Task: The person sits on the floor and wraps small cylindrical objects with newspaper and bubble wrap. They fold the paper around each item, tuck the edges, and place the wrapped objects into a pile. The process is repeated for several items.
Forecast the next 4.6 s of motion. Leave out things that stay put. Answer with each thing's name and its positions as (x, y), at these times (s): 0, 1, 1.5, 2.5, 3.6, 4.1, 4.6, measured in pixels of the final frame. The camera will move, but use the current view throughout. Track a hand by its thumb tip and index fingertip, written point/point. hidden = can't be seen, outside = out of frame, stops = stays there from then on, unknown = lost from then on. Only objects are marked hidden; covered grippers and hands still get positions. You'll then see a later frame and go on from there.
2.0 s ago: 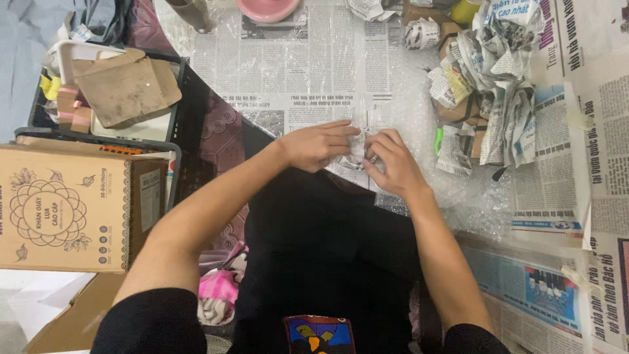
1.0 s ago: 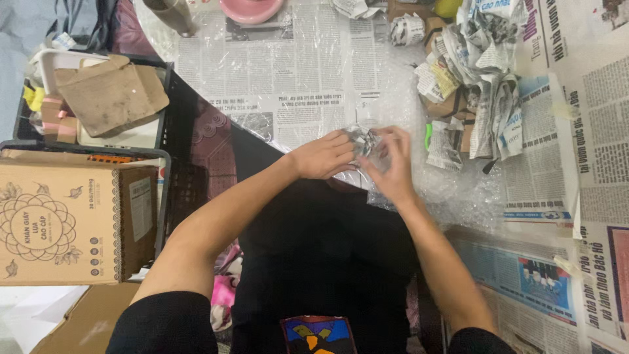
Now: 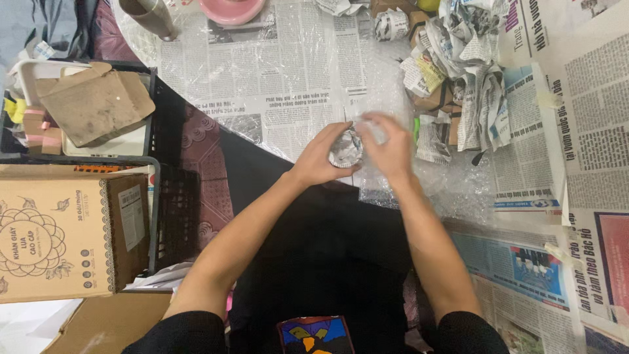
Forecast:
small cup wrapped in newspaper: (345, 148) (344, 144) (340, 144) (329, 156) (323, 144) (329, 132) (322, 117)
newspaper sheet with red SAIGON heading: (481, 3) (487, 0) (442, 58) (304, 136) (321, 144) (323, 132) (313, 117)
left hand: (356, 169)/(350, 122) (357, 162)/(351, 121) (354, 162)/(347, 123) (341, 176)/(336, 132) (341, 157)/(303, 106) (343, 157)/(321, 106) (338, 134)/(296, 80)
right hand: (360, 129)/(364, 117) outside (446, 70)/(510, 61) (342, 114)/(352, 92) (341, 144)/(332, 145) (349, 104)/(339, 95) (352, 123)/(327, 130)

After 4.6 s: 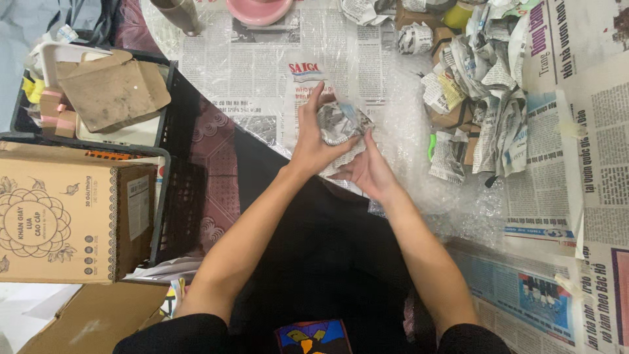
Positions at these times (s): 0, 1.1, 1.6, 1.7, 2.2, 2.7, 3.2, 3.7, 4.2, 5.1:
newspaper sheet with red SAIGON heading: (332, 123) (347, 123) (337, 123) (329, 123) (327, 126) (330, 128) (329, 134) (332, 142) stops
left hand: (354, 141)/(317, 83) (360, 144)/(340, 94) (358, 140)/(334, 91) (357, 139)/(332, 90) (357, 140)/(341, 123) (359, 151)/(336, 102) (330, 91)/(319, 84) (342, 116)/(348, 109) (347, 112)/(344, 89) (342, 112)/(337, 107)
right hand: (368, 130)/(341, 134) (350, 177)/(346, 175) (369, 107)/(374, 97) (357, 111)/(359, 107) (346, 122)/(356, 108) (343, 128)/(345, 109) (344, 128)/(347, 106) (345, 128)/(343, 99) (350, 121)/(343, 103) (352, 116)/(356, 108)

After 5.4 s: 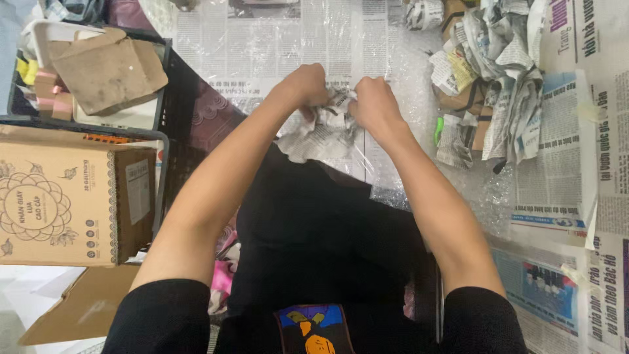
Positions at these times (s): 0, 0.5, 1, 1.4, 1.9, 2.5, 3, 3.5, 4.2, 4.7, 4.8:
small cup wrapped in newspaper: (337, 114) (337, 119) (327, 117) (334, 119) (324, 119) (322, 124) (323, 125) (336, 117) (333, 122) stops
newspaper sheet with red SAIGON heading: (324, 128) (333, 124) (324, 117) (324, 109) (322, 119) (320, 122) (323, 124) (342, 113) (333, 122) stops
left hand: (327, 104)/(314, 104) (337, 103)/(335, 87) (330, 108)/(333, 91) (332, 118)/(338, 94) (326, 108)/(325, 95) (327, 113)/(309, 102) (330, 119)/(319, 101) (333, 119)/(333, 107) (328, 111)/(327, 104) (324, 85)/(298, 116) (321, 82)/(311, 124)
right hand: (353, 107)/(359, 103) (345, 111)/(344, 97) (343, 116)/(345, 100) (347, 113)/(340, 95) (340, 118)/(335, 95) (339, 113)/(336, 105) (343, 124)/(343, 100) (345, 116)/(347, 97) (337, 123)/(346, 95) (341, 118)/(341, 105) (341, 119)/(343, 106)

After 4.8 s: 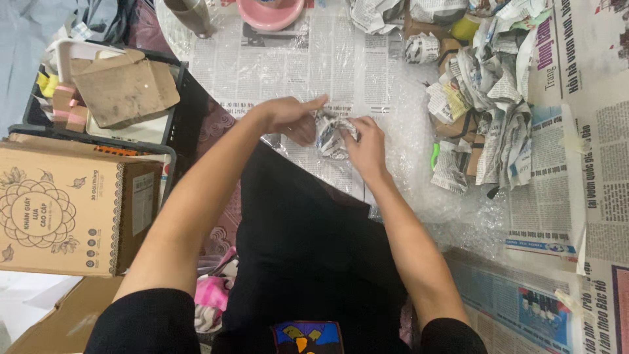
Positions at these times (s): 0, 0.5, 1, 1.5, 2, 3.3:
left hand: (324, 96)/(313, 135) (339, 118)/(345, 110) (321, 136)/(339, 110) (320, 133)/(340, 111) (322, 138)/(343, 111) (318, 124)/(336, 109)
right hand: (342, 132)/(345, 120) (344, 130)/(348, 119) (343, 131)/(345, 113) (330, 142)/(334, 126) (318, 152)/(322, 142) (326, 148)/(323, 136)

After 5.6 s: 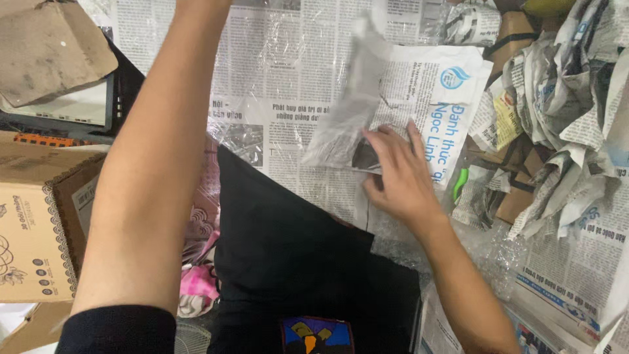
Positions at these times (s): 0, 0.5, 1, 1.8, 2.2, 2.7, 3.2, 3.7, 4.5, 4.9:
white cup with blue band: hidden hidden (293, 21) (266, 55) (343, 125) (344, 159) (369, 131) (374, 119) (370, 123) (366, 128)
newspaper sheet with blue drop logo: (403, 108) (388, 103) (381, 112) (332, 191) (396, 146) (405, 147) (389, 128) (385, 116) (355, 106) (353, 110)
right hand: (369, 178)/(366, 139) (377, 148)/(403, 114) (423, 123)/(478, 86) (343, 231)/(352, 219) (410, 163)/(423, 136) (437, 127)/(433, 123) (423, 124)/(432, 114) (425, 117)/(426, 101) (365, 154)/(371, 141) (359, 157)/(367, 147)

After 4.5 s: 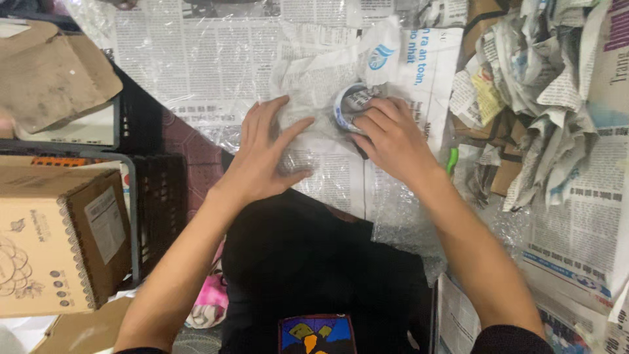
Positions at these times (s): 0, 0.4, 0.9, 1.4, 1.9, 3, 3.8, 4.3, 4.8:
white cup with blue band: (356, 108) (352, 113) (350, 120) (355, 113) (351, 114) (351, 112) (362, 112) (364, 105) (367, 108)
newspaper sheet with blue drop logo: (339, 93) (337, 97) (349, 98) (355, 94) (347, 104) (351, 117) (362, 114) (366, 105) (370, 106)
left hand: (304, 171)/(304, 122) (327, 149)/(320, 132) (332, 147)/(341, 122) (344, 125)/(342, 116) (340, 97)/(333, 64) (341, 112)/(350, 88) (345, 103)/(362, 90) (363, 122)/(365, 75) (382, 127)/(373, 76)
right hand: (354, 139)/(358, 125) (348, 143)/(355, 131) (351, 146)/(355, 134) (365, 85)/(365, 58) (352, 84)/(350, 71) (359, 114)/(363, 102) (351, 151)/(356, 133) (373, 116)/(386, 98) (392, 111)/(400, 94)

